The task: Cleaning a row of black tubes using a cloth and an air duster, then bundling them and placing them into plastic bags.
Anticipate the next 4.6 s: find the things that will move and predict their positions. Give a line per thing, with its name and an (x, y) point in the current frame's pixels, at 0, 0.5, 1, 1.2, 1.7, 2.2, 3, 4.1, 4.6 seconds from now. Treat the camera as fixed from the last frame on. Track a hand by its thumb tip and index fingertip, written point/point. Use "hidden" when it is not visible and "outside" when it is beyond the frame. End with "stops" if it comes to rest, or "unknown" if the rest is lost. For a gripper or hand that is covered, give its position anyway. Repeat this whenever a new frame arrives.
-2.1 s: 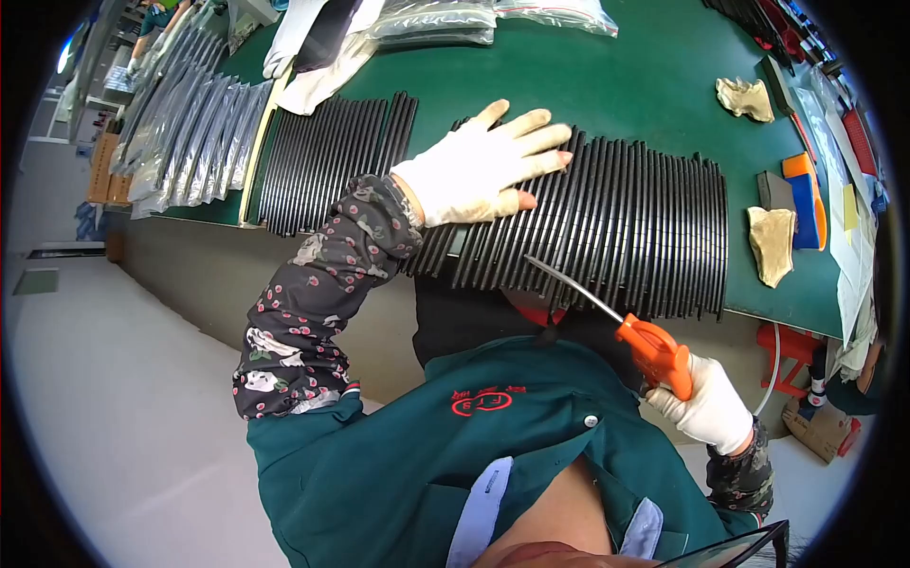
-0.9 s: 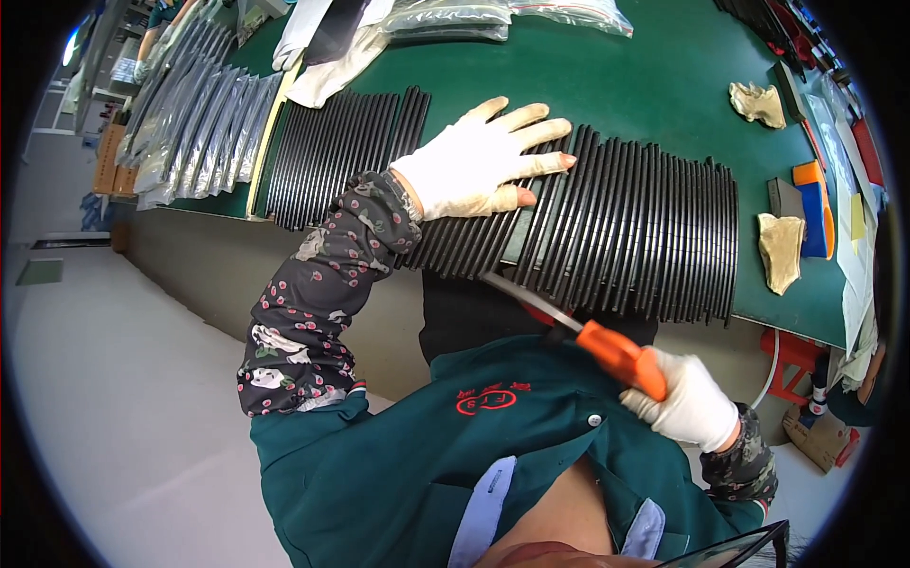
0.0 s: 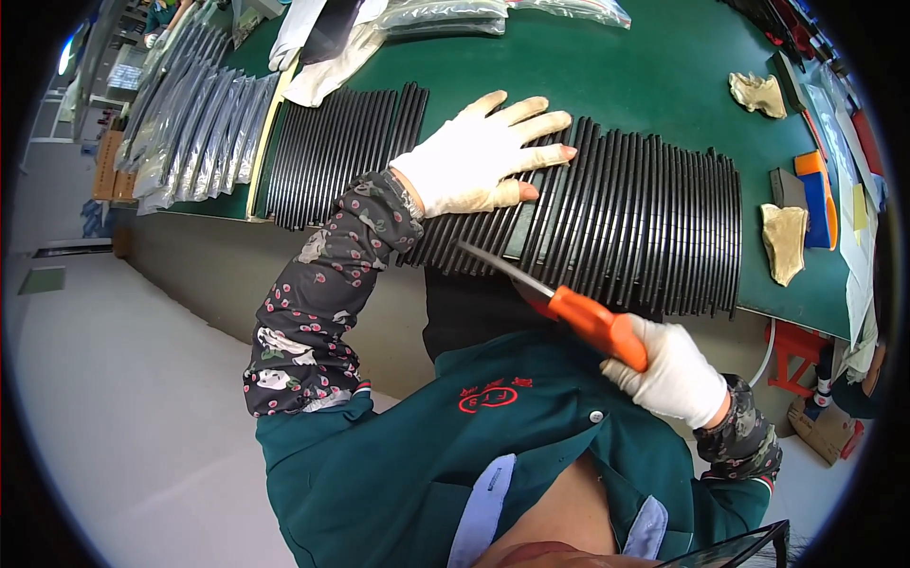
orange air duster gun: (591, 319) (580, 316) (584, 312) (635, 324) (622, 355) (672, 342) (669, 346) (684, 347) (667, 367)
right hand: (606, 369)/(611, 340) (596, 367)/(600, 335) (598, 366)/(603, 334) (634, 379)/(640, 350) (635, 398)/(641, 372) (663, 396)/(670, 376) (664, 397)/(672, 374) (675, 399)/(682, 375) (666, 415)/(674, 395)

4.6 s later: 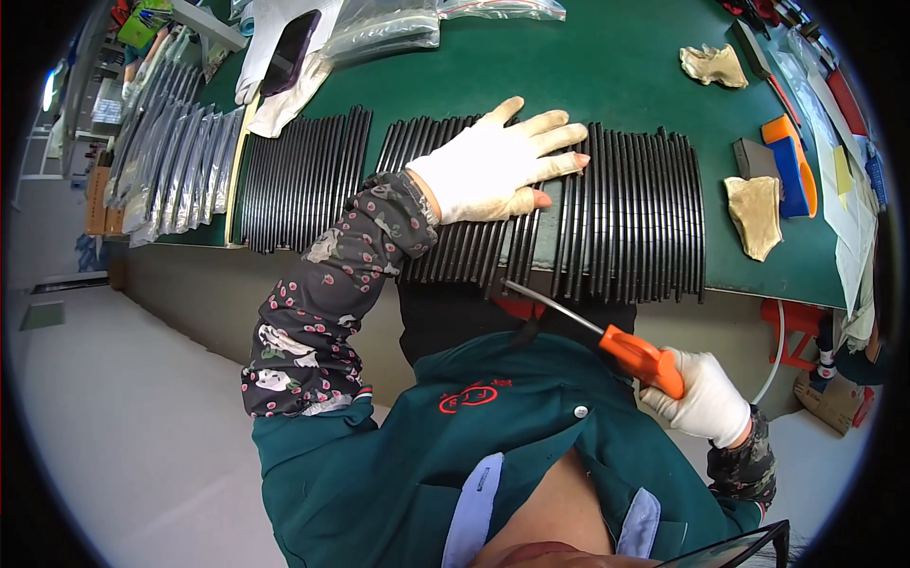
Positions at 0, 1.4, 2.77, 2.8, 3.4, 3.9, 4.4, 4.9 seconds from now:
orange air duster gun: (637, 355) (654, 321) (643, 305) (644, 303) (646, 307) (709, 311) (689, 319) (681, 324)
right hand: (640, 405)/(648, 384) (653, 372)/(656, 341) (648, 355)/(655, 327) (646, 357)/(653, 330) (646, 360)/(652, 330) (694, 362)/(694, 338) (683, 368)/(686, 345) (677, 378)/(678, 353)

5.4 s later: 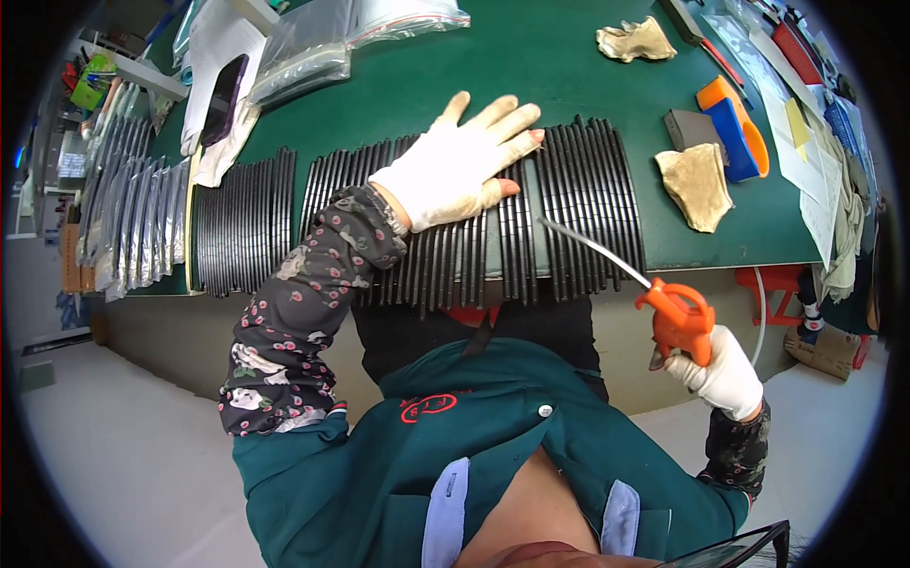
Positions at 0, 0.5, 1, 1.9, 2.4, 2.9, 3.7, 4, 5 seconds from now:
orange air duster gun: (680, 315) (693, 315) (658, 331) (724, 294) (697, 323) (752, 258) (763, 138) (757, 123) (757, 123)
large stained beige cloth: (694, 185) (694, 185) (694, 185) (694, 185) (694, 185) (694, 185) (694, 185) (694, 185) (536, 151)
wide row of black tubes: (472, 227) (481, 228) (471, 231) (484, 219) (470, 230) (471, 230) (457, 211) (455, 210) (443, 214)
left hand: (508, 183)/(540, 134) (522, 229)/(545, 170) (528, 197)/(566, 150) (593, 220)/(630, 182) (563, 187)/(598, 147) (557, 195)/(593, 147) (471, 326)/(500, 250) (501, 334)/(529, 251) (530, 339)/(562, 293)
right hand: (666, 366)/(664, 350) (676, 362)/(675, 345) (659, 372)/(667, 356) (700, 340)/(696, 324) (689, 371)/(690, 356) (731, 295)/(729, 281) (763, 164)/(769, 154) (726, 176)/(744, 150) (503, 231)/(466, 178)

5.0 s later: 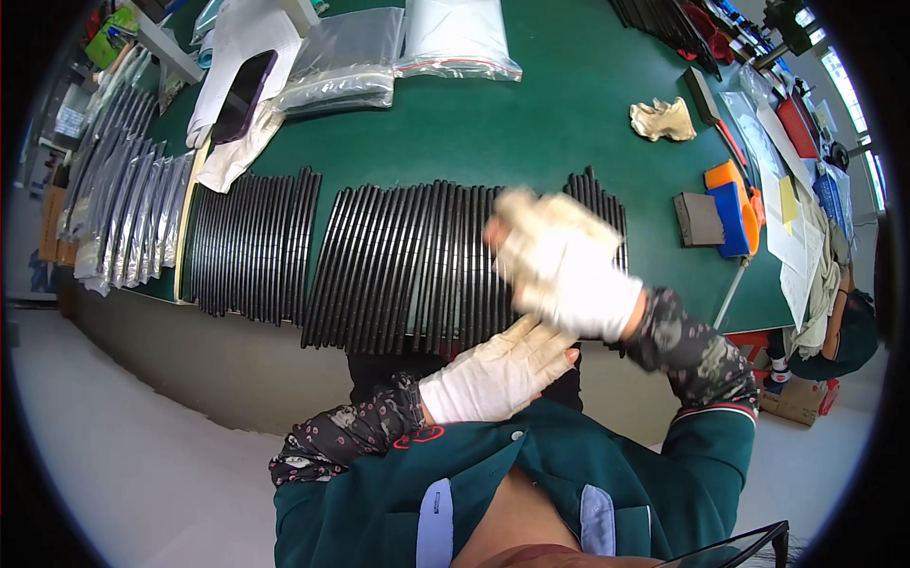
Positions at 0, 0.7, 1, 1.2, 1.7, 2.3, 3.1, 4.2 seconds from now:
large stained beige cloth: (569, 222) (497, 263) (484, 230) (452, 302) (481, 223) (366, 248) (360, 344) (555, 172)
wide row of black tubes: (464, 266) (463, 265) (460, 265) (456, 258) (471, 254) (474, 257) (472, 242) (470, 262)
left hand: (529, 391)/(567, 353) (537, 395)/(572, 357) (546, 378)/(569, 353) (552, 387)/(572, 367) (341, 342)/(324, 315) (309, 388)/(295, 326) (293, 399)/(251, 325) (453, 370)/(464, 361)
right hand: (522, 291)/(495, 235) (456, 356)/(417, 298) (443, 316)/(401, 248) (463, 337)/(435, 236) (497, 261)/(479, 213) (377, 288)/(348, 245) (376, 391)/(360, 373) (578, 184)/(559, 160)

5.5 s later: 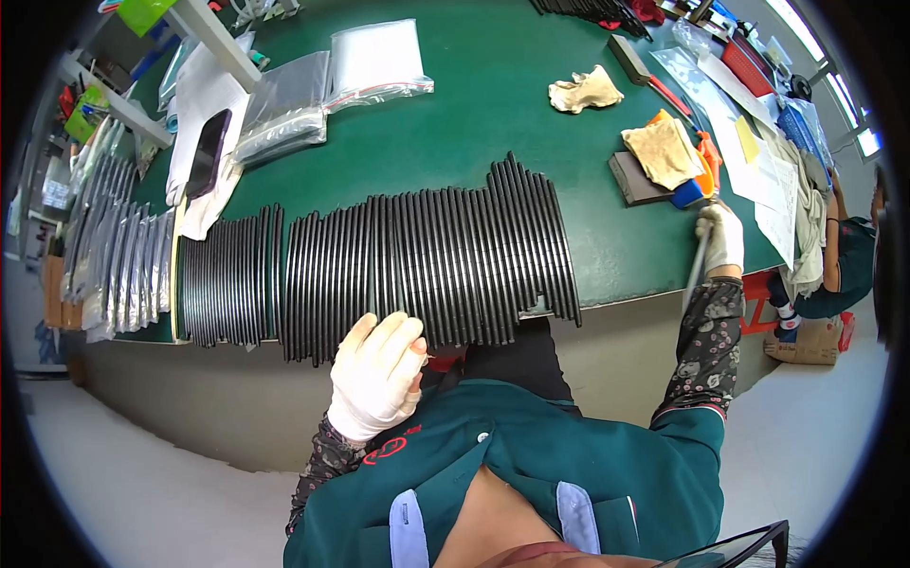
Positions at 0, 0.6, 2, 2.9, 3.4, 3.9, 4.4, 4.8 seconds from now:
orange air duster gun: (710, 159) (620, 140) (620, 305) (613, 311) (552, 295) (544, 321) (501, 330) (505, 347)
left hand: (418, 367)/(416, 348) (410, 261)/(402, 158) (460, 170)/(497, 173) (408, 135)/(454, 127) (365, 194)/(417, 192) (315, 193)/(368, 173) (349, 248)/(354, 205) (345, 251)/(353, 205)
right hand: (706, 208)/(709, 196) (667, 313)/(679, 251) (616, 345)/(621, 324) (604, 356)/(604, 339) (554, 338)/(568, 320) (545, 372)/(553, 348) (509, 372)/(522, 345) (515, 396)/(526, 369)

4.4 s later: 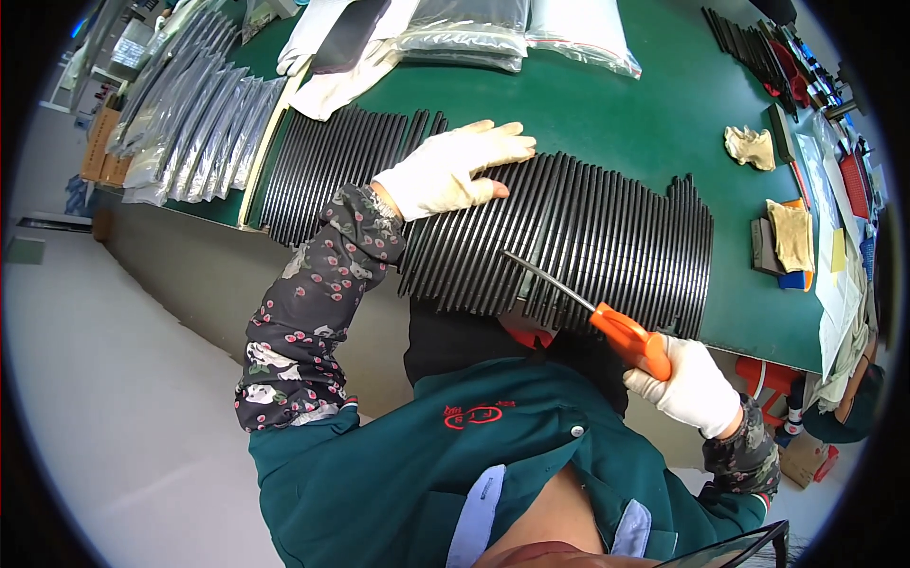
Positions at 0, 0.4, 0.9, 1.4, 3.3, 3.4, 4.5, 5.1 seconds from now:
orange air duster gun: (630, 338) (626, 355) (678, 421) (683, 393) (672, 433) (673, 432) (635, 416) (647, 426)
large stained beige cloth: (791, 236) (791, 236) (791, 236) (791, 236) (789, 348) (771, 379) (634, 312) hidden
wide row of black tubes: (555, 239) (553, 243) (561, 246) (612, 236) stops
left hand: (506, 195)/(531, 154) (502, 197)/(531, 154) (499, 170)/(531, 132) (422, 185)/(452, 135) (781, 332)/(784, 317) (762, 364)/(762, 351) (624, 291)/(629, 287) (636, 297)/(641, 313)
right hand: (627, 381)/(638, 357) (622, 405)/(634, 382) (677, 446)/(676, 437) (686, 419)/(692, 417) (658, 443)/(653, 428) (659, 443)/(653, 428) (629, 428)/(631, 426) (638, 439)/(643, 436)

